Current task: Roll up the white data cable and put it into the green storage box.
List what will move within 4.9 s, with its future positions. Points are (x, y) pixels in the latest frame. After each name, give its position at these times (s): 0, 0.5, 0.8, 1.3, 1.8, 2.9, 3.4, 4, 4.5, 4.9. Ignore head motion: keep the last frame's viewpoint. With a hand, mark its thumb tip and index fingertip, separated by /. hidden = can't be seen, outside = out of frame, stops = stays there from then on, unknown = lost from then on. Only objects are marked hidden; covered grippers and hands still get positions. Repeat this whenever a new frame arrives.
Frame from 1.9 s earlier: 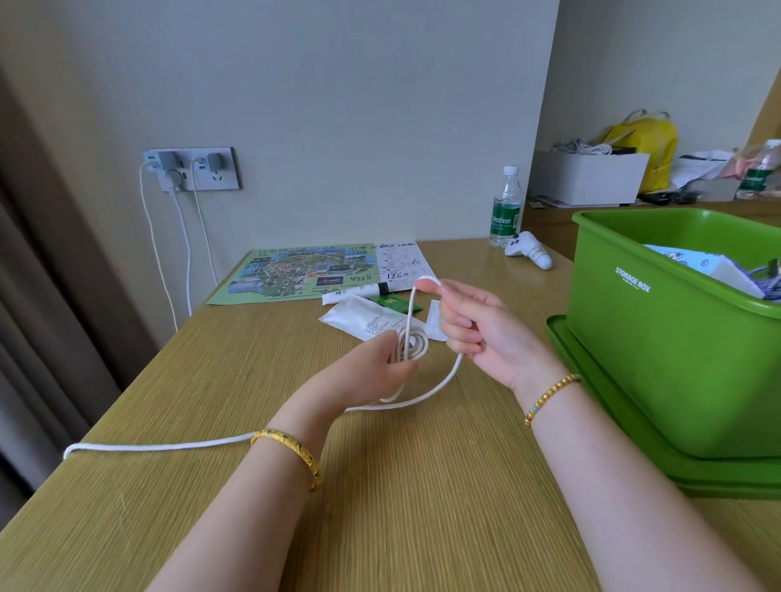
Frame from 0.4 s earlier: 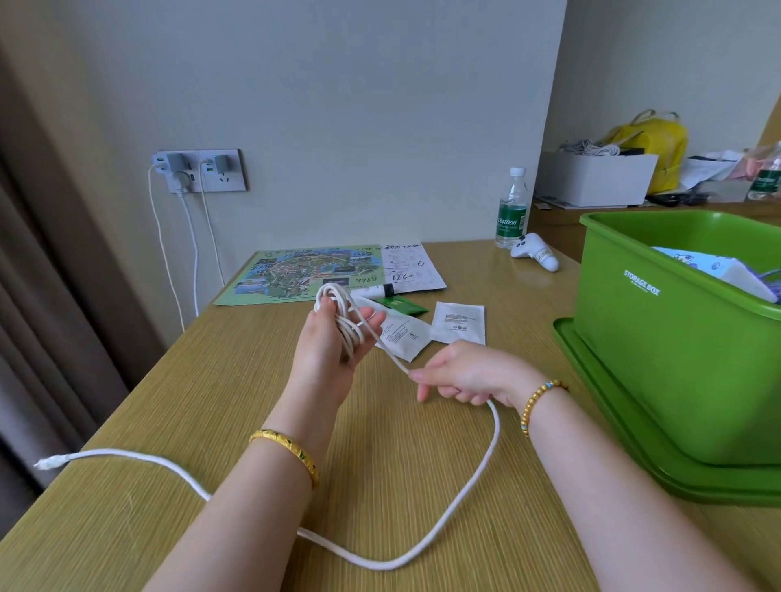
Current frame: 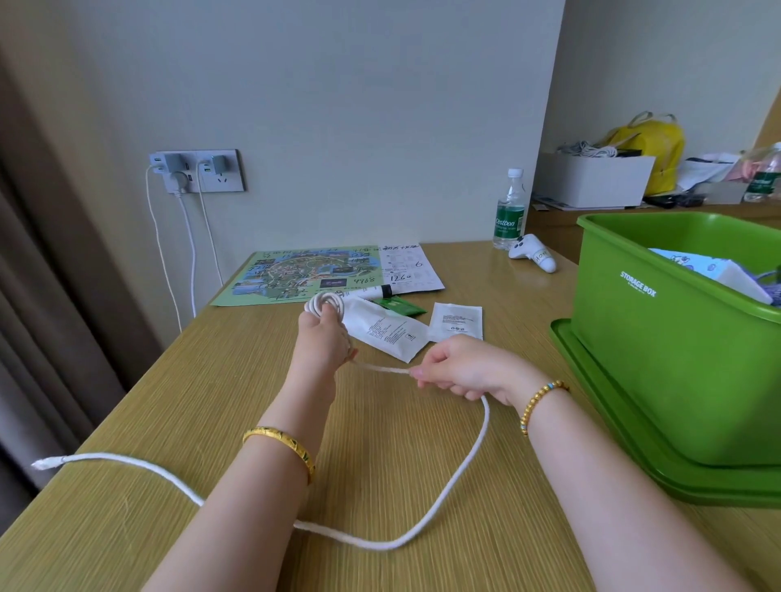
white data cable: (330, 310) (393, 334) (414, 339) (402, 328) (337, 313) (389, 331) (405, 339) (417, 344) (355, 314) (327, 315)
left hand: (327, 298)/(338, 305) (419, 329)/(399, 351) (425, 338)/(423, 354) (397, 305)/(406, 337) (316, 290)/(342, 292) (415, 320)/(401, 338) (416, 348)/(411, 343) (423, 332)/(426, 359) (346, 292)/(370, 309) (308, 291)/(337, 291)
right hand: (408, 371)/(421, 387) (459, 286)/(438, 301) (454, 289)/(427, 285) (466, 288)/(454, 299) (423, 338)/(426, 363) (462, 280)/(448, 302) (451, 287)/(425, 285) (421, 318)/(424, 332) (452, 310)/(448, 317) (401, 372)/(391, 389)

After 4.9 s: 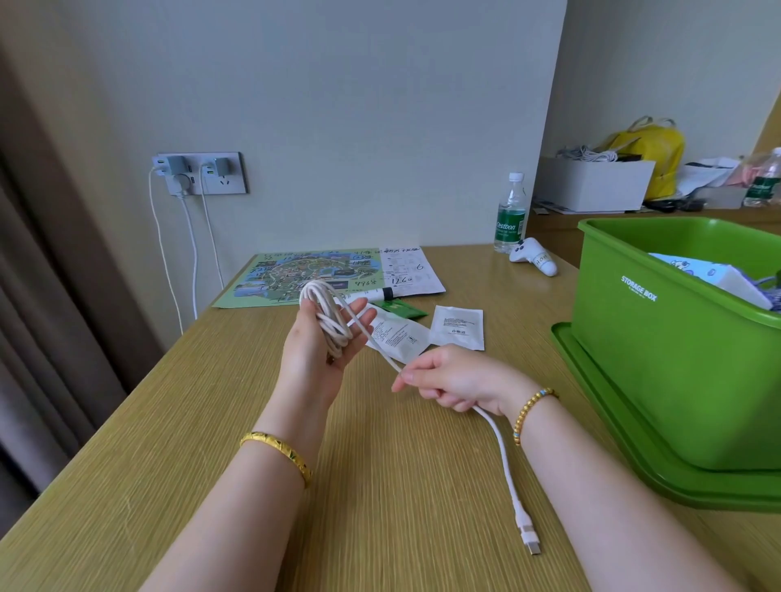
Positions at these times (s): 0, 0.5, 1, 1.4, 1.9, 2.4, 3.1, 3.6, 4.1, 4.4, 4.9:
white data cable: (330, 317) (333, 318) (406, 345) (443, 375) (382, 314) (403, 337) (414, 311) (408, 308) (357, 308) (382, 311) (413, 318)
left hand: (310, 294)/(339, 293) (315, 296)/(336, 312) (436, 351)/(419, 364) (454, 371)/(447, 390) (374, 309)/(386, 314) (397, 335)/(387, 344) (419, 294)/(428, 316) (407, 300)/(420, 317) (352, 304)/(363, 325) (364, 320)/(381, 334) (406, 316)/(420, 312)
right hand: (403, 375)/(392, 391) (416, 335)/(432, 355) (443, 302)/(450, 323) (448, 296)/(438, 313) (406, 340)/(404, 361) (401, 332)/(414, 354) (419, 321)/(417, 339) (423, 324)/(416, 343) (380, 330)/(387, 342) (403, 325)/(392, 330) (409, 329)/(414, 354)

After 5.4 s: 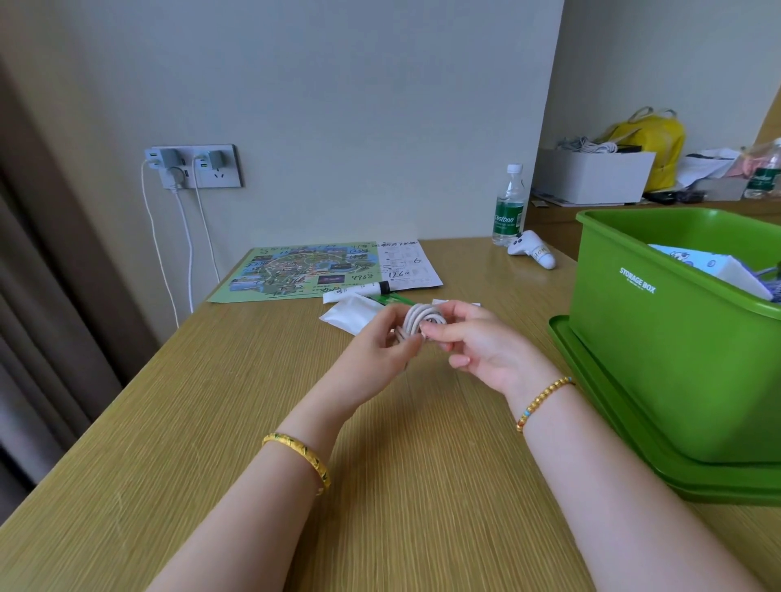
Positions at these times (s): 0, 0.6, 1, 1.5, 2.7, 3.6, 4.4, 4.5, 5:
white data cable: (420, 322) (421, 334) (429, 331) (413, 329) (411, 334) (380, 313) (670, 163) (739, 180) (780, 301)
left hand: (424, 331)/(431, 321) (432, 343)/(426, 333) (440, 342)/(432, 339) (421, 335)/(427, 332) (423, 332)/(418, 332) (380, 312)/(388, 319) (627, 207)/(654, 195) (678, 212)/(696, 204) (630, 266)/(641, 252)
right hand: (417, 334)/(423, 317) (424, 338)/(431, 324) (428, 331)/(435, 322) (420, 331)/(414, 312) (418, 322)/(406, 311) (393, 327)/(374, 311) (659, 179)/(681, 165) (733, 197)/(765, 189) (770, 270)/outside

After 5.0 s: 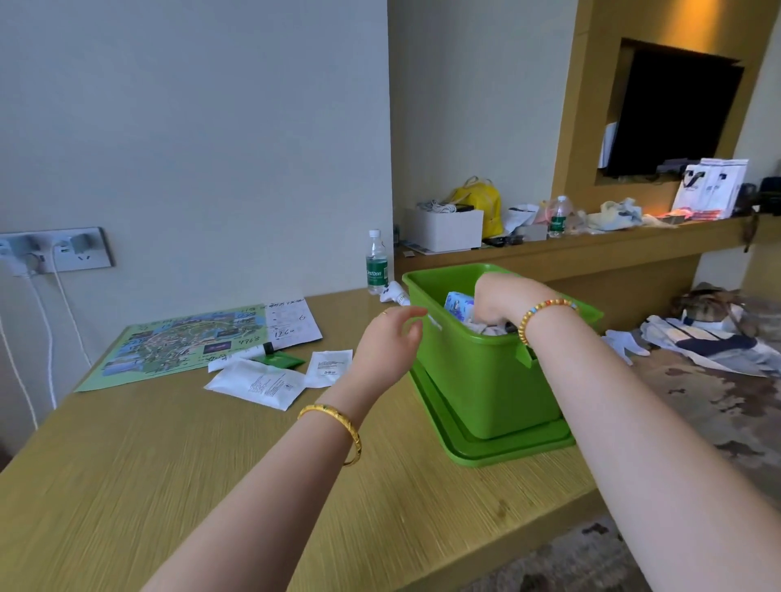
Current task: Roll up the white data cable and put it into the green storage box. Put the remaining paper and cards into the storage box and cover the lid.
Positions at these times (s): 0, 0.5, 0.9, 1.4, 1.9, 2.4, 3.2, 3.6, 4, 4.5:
large white packet: (255, 383) (255, 383) (247, 377) (261, 393) (269, 387) (282, 326) (490, 304) (479, 303) stops
small white square packet: (328, 366) (328, 366) (326, 362) (323, 384) (323, 383) (330, 307) (489, 285) (496, 295) stops
left hand: (415, 318)/(424, 307) (298, 389)/(290, 370) (302, 394)/(291, 373) (257, 395)/(251, 407) (265, 415)/(251, 412) (268, 336)/(278, 330) (462, 292)/(460, 285) (462, 301)/(455, 319) (430, 285)/(436, 284) (282, 356)/(277, 336)
right hand: (489, 311)/(493, 318) (340, 376)/(329, 350) (313, 379)/(318, 361) (329, 375)/(337, 387) (319, 406)/(333, 380) (343, 323)/(339, 329) (493, 265)/(498, 288) (504, 300)/(501, 304) (516, 288)/(501, 287) (328, 343)/(313, 327)

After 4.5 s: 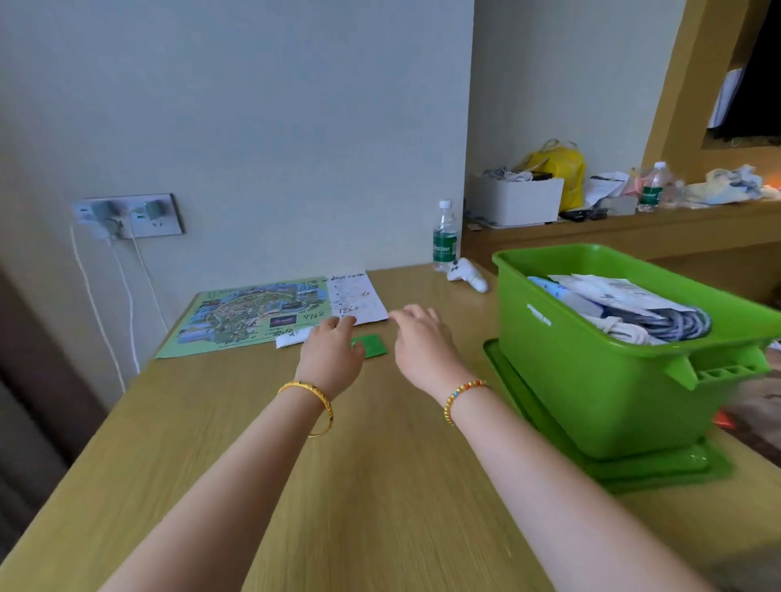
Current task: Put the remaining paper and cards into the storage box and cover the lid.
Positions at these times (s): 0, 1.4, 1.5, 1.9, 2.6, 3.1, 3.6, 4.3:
green storage box: (616, 354) (616, 354) (616, 354) (616, 354) (616, 354) (602, 364) (613, 364) (349, 376)
white tube with black cap: (294, 338) (345, 335) (350, 307) (516, 240) (640, 333) hidden hidden hidden
green tea bag packet: (371, 345) (365, 358) (390, 319) (578, 204) (680, 330) (670, 319) stops
left hand: (356, 341)/(349, 317) (306, 359)/(320, 356) (321, 336)/(332, 345) (485, 259)/(501, 260) (627, 311)/(578, 338) (572, 276)/(508, 276) (575, 332)/(561, 289) (296, 354)/(282, 307)
right hand: (407, 330)/(390, 311) (394, 368)/(378, 370) (409, 337)/(400, 324) (619, 213)/(601, 215) (660, 316)/(646, 318) (704, 279)/(703, 288) (706, 307)/(713, 275) (430, 309)/(422, 272)

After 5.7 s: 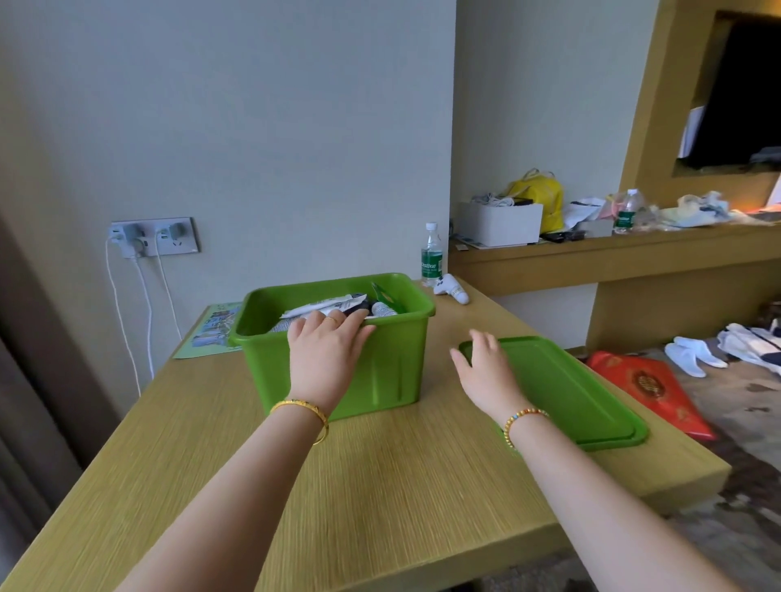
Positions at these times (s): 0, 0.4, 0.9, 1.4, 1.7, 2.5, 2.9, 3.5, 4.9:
green storage box: (338, 348) (345, 347) (345, 347) (345, 347) (345, 347) (345, 347) (345, 347) (337, 347) (255, 282)
green box lid: (555, 391) (566, 393) (516, 278) (392, 231) (332, 188) (325, 270) (332, 287) (325, 291) (248, 250)
left hand: (366, 331)/(355, 322) (402, 330)/(371, 305) (417, 296)/(399, 233) (309, 246)/(303, 236) (259, 167)/(241, 204) (258, 292)/(270, 266) (257, 310)/(270, 303) (269, 324)/(264, 325) (195, 271)/(196, 276)
right hand: (453, 350)/(470, 334) (495, 402)/(494, 387) (517, 293)/(496, 272) (450, 244)/(436, 229) (425, 189)/(458, 140) (436, 289)/(432, 273) (436, 295)/(428, 293) (413, 290)/(419, 296) (313, 253)/(318, 268)

